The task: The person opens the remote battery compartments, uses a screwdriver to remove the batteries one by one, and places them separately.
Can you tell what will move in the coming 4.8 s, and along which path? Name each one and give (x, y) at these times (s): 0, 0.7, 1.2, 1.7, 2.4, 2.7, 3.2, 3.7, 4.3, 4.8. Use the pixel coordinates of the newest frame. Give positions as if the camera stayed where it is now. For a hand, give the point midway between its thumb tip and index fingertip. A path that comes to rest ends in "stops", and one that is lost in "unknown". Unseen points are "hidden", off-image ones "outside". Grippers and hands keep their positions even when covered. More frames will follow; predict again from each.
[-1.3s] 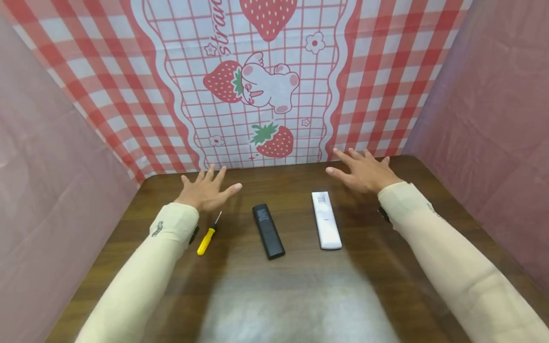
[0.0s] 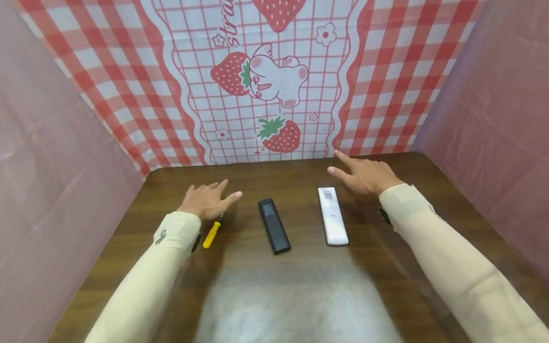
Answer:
left hand: (239, 186) (243, 190) (243, 193) (241, 196) (242, 202) (243, 203) (244, 206) (260, 204) (274, 205) (294, 207)
right hand: (336, 160) (339, 162) (339, 163) (337, 169) (343, 186) (343, 191) (343, 198) (343, 205) (344, 211) (345, 214)

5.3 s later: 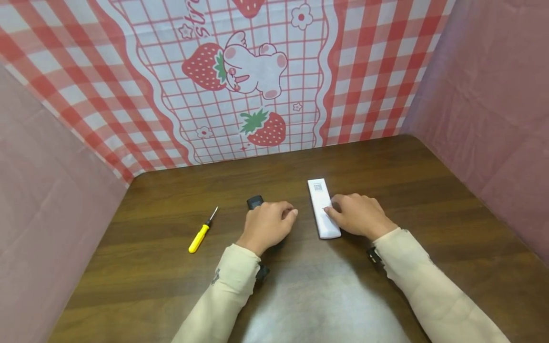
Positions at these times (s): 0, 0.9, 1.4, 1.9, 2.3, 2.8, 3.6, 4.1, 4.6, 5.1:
left hand: (301, 208) (316, 211) (316, 207) (321, 205) (319, 203) (317, 199) (317, 197) (314, 191) (318, 191) (325, 193)

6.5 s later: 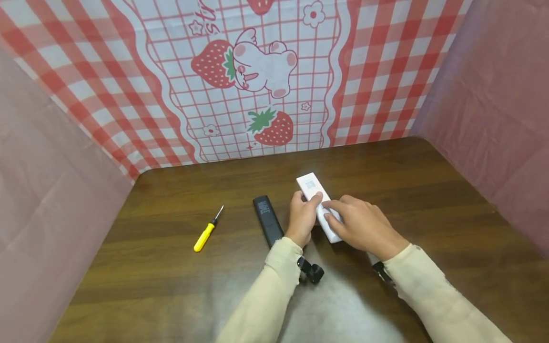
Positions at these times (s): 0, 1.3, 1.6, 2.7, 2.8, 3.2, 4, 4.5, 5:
right hand: (329, 211) (328, 209) (328, 209) (320, 216) (319, 216) (320, 217) (321, 219) (322, 219) (328, 216)

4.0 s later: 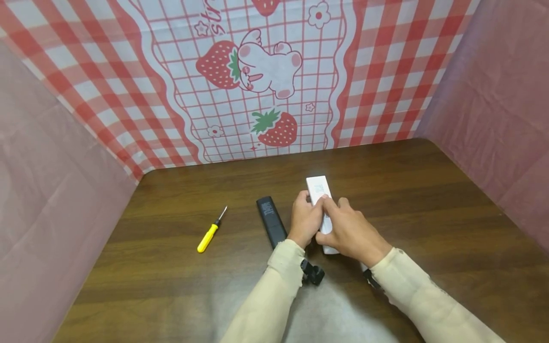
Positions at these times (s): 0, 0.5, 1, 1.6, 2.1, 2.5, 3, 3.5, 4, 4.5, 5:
white battery cover: (327, 225) (327, 223) (331, 220) (331, 218) (331, 218) (330, 217) (332, 215) (333, 212) (346, 215) (356, 216) (362, 218)
right hand: (326, 220) (327, 221) (332, 217) (332, 216) (333, 216) (331, 214) (333, 212) (334, 208) (350, 203) (362, 203) (368, 204)

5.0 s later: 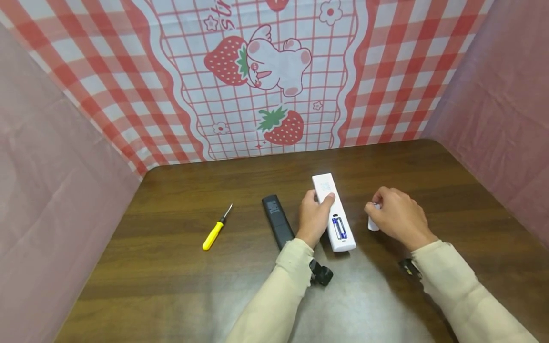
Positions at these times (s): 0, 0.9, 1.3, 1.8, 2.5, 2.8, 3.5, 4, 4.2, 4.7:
white remote control: (334, 212) (334, 211) (336, 211) (336, 211) (336, 211) (336, 211) (328, 208) (332, 206) (336, 203) (344, 198)
white battery cover: (374, 218) (382, 222) stops
right hand: (376, 204) (384, 208) (387, 209) (370, 197) (345, 197) (340, 197) (329, 189) (333, 186) (339, 183) (350, 180)

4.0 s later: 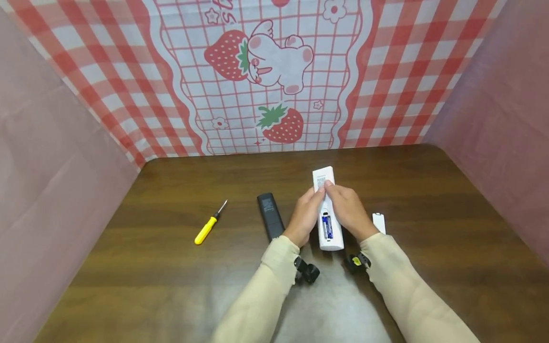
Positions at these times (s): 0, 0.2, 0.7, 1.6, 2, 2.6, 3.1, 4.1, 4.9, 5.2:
white remote control: (328, 208) (331, 204) (340, 200) (338, 203) (337, 204) stops
yellow-handled screwdriver: (211, 222) (211, 222) (211, 222) (211, 222) (211, 222) (211, 222) (211, 222) (207, 215) (198, 217) (201, 215)
left hand: (331, 187) (332, 185) (338, 195) (321, 203) (315, 212) (284, 217) (260, 222) (226, 215) (209, 215) (211, 214)
right hand: (330, 187) (335, 184) (347, 182) (344, 183) (341, 183) (339, 185) stops

